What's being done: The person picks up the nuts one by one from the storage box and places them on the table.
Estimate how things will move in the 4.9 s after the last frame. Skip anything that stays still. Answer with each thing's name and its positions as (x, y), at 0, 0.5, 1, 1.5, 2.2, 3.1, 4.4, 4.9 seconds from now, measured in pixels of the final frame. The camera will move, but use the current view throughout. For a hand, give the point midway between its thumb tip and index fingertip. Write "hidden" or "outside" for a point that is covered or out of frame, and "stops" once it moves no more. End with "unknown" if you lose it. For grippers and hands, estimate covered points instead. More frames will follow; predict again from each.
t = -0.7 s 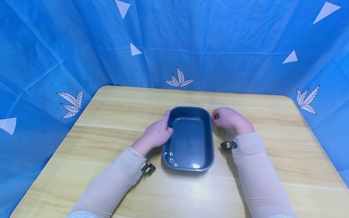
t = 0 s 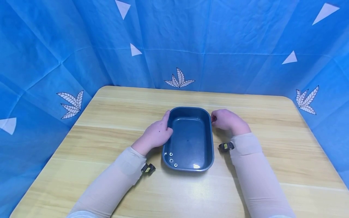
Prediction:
right hand: (212, 124) (211, 122) (211, 119) (212, 116) (210, 114) (198, 117) (171, 148) (174, 161)

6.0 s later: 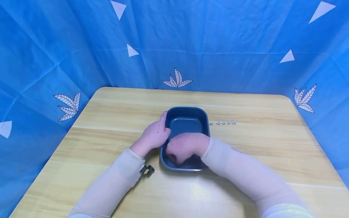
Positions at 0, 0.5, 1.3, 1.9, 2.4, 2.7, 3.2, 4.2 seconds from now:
right hand: (176, 159) (177, 149) (176, 140) (190, 131) (202, 119) (208, 115) (215, 117) (216, 129)

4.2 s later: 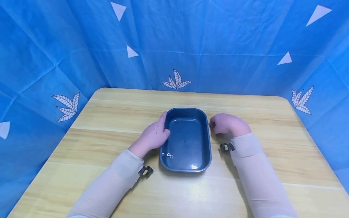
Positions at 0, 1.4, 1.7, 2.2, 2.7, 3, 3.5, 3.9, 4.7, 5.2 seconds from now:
right hand: (215, 130) (214, 120) (210, 119) (203, 122) (190, 123) (183, 125) (173, 135) (171, 141) (171, 154) (170, 154)

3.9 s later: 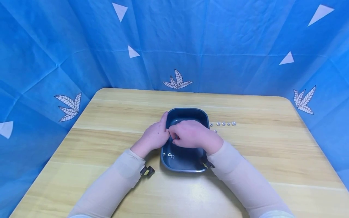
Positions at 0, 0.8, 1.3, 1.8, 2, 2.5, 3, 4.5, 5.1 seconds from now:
right hand: (172, 141) (172, 154) (171, 154) (174, 153) (175, 153) (175, 151) (178, 148) (180, 138) (181, 134)

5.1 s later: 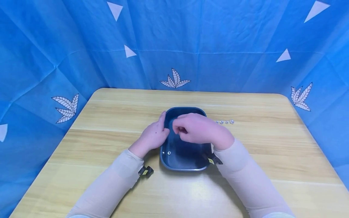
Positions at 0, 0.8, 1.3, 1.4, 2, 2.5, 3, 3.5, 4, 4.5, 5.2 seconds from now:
right hand: (179, 133) (200, 116) (214, 114) (216, 116) (218, 125) (220, 127) (222, 126) (224, 126) (220, 122) (214, 117) (204, 116)

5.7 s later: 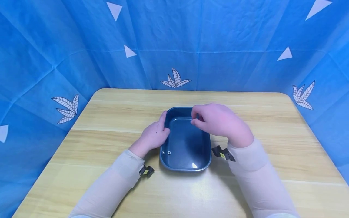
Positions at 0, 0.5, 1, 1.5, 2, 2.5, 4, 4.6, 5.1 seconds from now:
right hand: (191, 122) (179, 127) (170, 140) (169, 152) (168, 153) (171, 149) (173, 145) (177, 136) (193, 126)

